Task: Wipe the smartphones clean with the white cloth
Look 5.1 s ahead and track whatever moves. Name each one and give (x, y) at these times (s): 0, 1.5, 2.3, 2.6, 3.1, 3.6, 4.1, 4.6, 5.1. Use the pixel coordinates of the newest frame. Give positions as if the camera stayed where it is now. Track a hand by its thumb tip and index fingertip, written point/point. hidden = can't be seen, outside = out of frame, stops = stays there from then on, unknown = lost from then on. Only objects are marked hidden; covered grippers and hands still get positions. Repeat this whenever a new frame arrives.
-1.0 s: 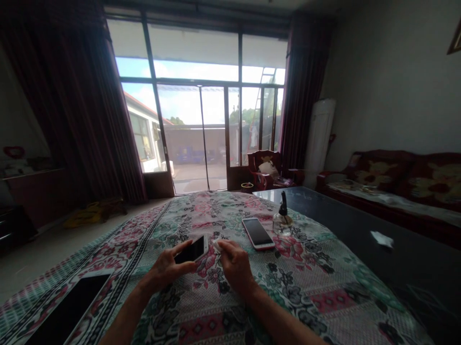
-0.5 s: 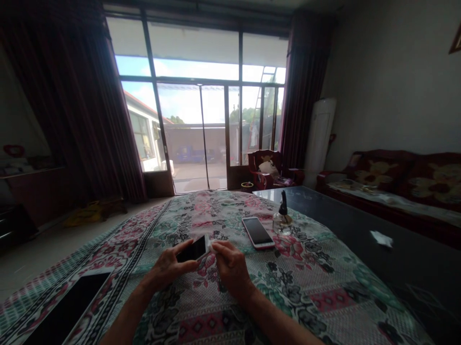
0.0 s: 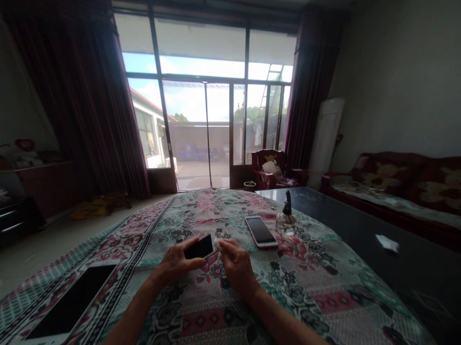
white smartphone with black screen: (197, 249) (176, 259) (200, 266) (197, 265) (194, 252) (195, 254) (194, 254) (184, 251) (198, 255)
white cloth: (218, 244) (216, 244) (224, 241) (220, 242) (216, 244) (214, 246) (213, 248) (206, 271) (223, 291)
left hand: (202, 260)/(200, 238) (190, 247)/(175, 241) (195, 286)/(213, 252) (199, 287)/(208, 249) (203, 265)/(204, 239) (202, 265)/(203, 241) (202, 267)/(205, 241) (194, 263)/(190, 238) (197, 266)/(206, 234)
right hand: (223, 250)/(213, 243) (223, 250)/(213, 245) (230, 245)/(221, 240) (228, 249)/(217, 242) (223, 250)/(214, 243) (220, 253)/(209, 245) (220, 256)/(210, 246) (212, 274)/(202, 274) (221, 250)/(217, 245)

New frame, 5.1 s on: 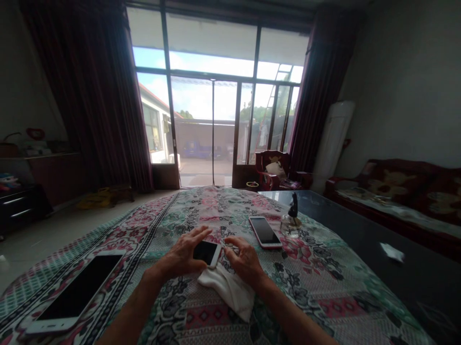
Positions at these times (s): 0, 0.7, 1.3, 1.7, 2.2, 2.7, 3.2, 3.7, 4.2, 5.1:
white smartphone with black screen: (202, 251) (194, 250) (231, 227) (263, 226) (261, 227) (265, 228) stops
white cloth: (229, 289) (229, 289) (229, 289) (229, 289) (229, 289) (229, 289) (211, 276) (211, 279) (213, 277) (227, 255)
white smartphone with black screen: (82, 287) (82, 287) (82, 287) (82, 287) (82, 287) (82, 287) (76, 288) (84, 283) (82, 297) (190, 274)
left hand: (202, 261)/(211, 230) (170, 239)/(174, 234) (171, 239)/(173, 234) (171, 240)/(174, 235) (171, 239)/(174, 235) (174, 238)/(177, 233) (122, 266)/(118, 251) (97, 287)/(92, 270) (75, 317)/(93, 273) (168, 298)/(182, 254)
right hand: (226, 248)/(222, 242) (197, 269)/(198, 245) (230, 240)/(237, 228) (258, 230)/(269, 223) (257, 234)/(268, 224) (236, 246)/(237, 231) (219, 277)/(217, 267) (221, 279)/(217, 264) (221, 281)/(216, 267) (234, 263)/(228, 251)

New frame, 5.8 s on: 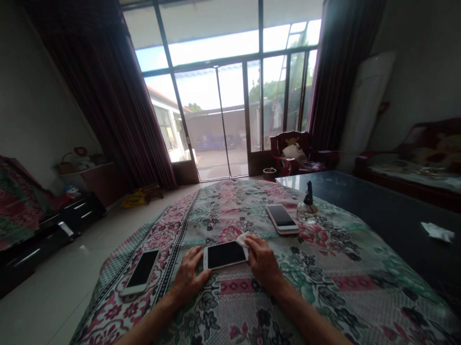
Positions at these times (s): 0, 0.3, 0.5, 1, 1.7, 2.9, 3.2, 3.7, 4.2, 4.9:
white cloth: (243, 240) (229, 245) (215, 250) (235, 245) (210, 247) (211, 255) (209, 249) (211, 256) (212, 254) (219, 245)
left hand: (207, 269)/(204, 250) (206, 269)/(207, 251) (205, 270)/(207, 252) (206, 267)/(208, 252) (205, 268)/(210, 258) (204, 264)/(208, 260) (204, 264)/(208, 261) (202, 265)/(205, 254) (202, 265)/(205, 254) (206, 264)/(209, 256)
right hand: (251, 248)/(241, 240) (234, 258)/(227, 247) (218, 264)/(213, 251) (242, 259)/(233, 247) (216, 259)/(208, 250) (220, 274)/(206, 262) (218, 258)/(207, 252) (223, 267)/(211, 262) (220, 266)/(208, 259) (227, 255)/(216, 247)

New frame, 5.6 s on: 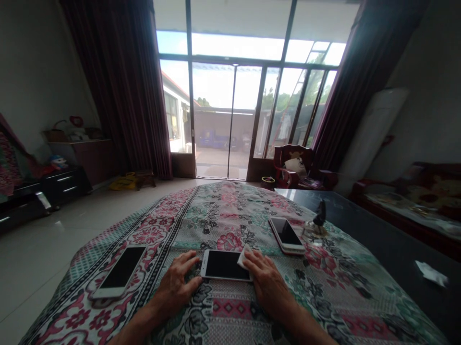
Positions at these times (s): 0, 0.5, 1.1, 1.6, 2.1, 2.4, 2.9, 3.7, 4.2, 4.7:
white cloth: (243, 260) (243, 264) (212, 261) (243, 265) (211, 269) (217, 268) (235, 267) (214, 268) (215, 278) (212, 278)
left hand: (197, 276)/(200, 258) (200, 281)/(207, 249) (200, 284)/(207, 252) (200, 283)/(206, 252) (200, 284)/(206, 253) (199, 284)/(205, 254) (199, 286)/(205, 253) (200, 287)/(206, 254) (198, 287)/(205, 254) (194, 281)/(203, 257)
right hand: (257, 275)/(240, 261) (253, 279)/(241, 271) (219, 272)/(206, 271) (254, 276)/(240, 273) (219, 279)/(208, 281) (221, 285)/(212, 280) (241, 274)/(230, 271) (216, 270)/(209, 274) (215, 282)/(208, 289) (209, 283)/(201, 291)

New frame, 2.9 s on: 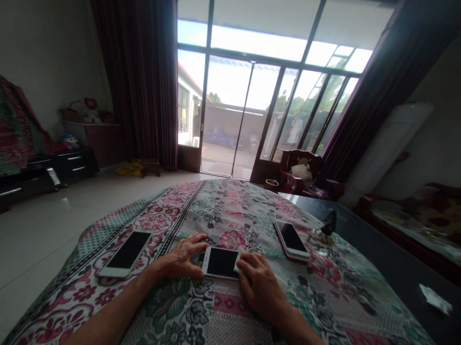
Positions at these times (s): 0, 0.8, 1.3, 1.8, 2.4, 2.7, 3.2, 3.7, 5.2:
white cloth: (238, 265) (218, 263) (219, 273) (216, 273) (222, 274) (234, 275) (252, 269) (246, 255) (271, 265)
left hand: (200, 278)/(208, 247) (202, 279)/(209, 248) (200, 279)/(209, 248) (196, 273)/(206, 251) (196, 278)/(208, 251) (201, 284)/(209, 253) (202, 288)/(210, 253) (202, 285)/(208, 254) (209, 275)/(213, 248)
right hand: (244, 273)/(234, 268) (220, 265)/(213, 269) (219, 276)/(211, 283) (213, 277)/(204, 284) (211, 282)/(204, 285) (227, 282)/(220, 285) (244, 272)/(235, 271) (246, 257)/(238, 258) (247, 253)/(239, 252)

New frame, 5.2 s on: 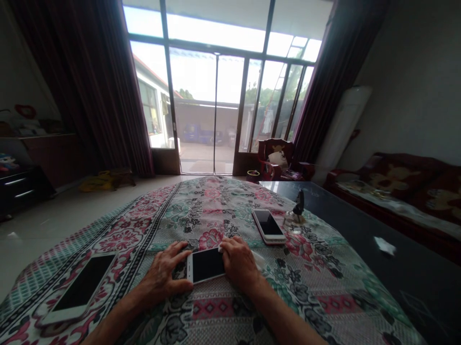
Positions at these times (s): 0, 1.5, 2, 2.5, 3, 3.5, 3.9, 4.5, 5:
white cloth: (249, 256) (224, 251) (243, 251) (244, 251) (235, 263) (257, 259) (230, 265) (229, 267) (224, 265)
right hand: (224, 250)/(217, 250) (224, 257)/(216, 256) (230, 245)/(223, 243) (230, 245)/(223, 246) (212, 268)/(203, 265) (230, 254)/(223, 254) (206, 275)/(196, 276) (205, 280)/(196, 283) (199, 276)/(189, 276)

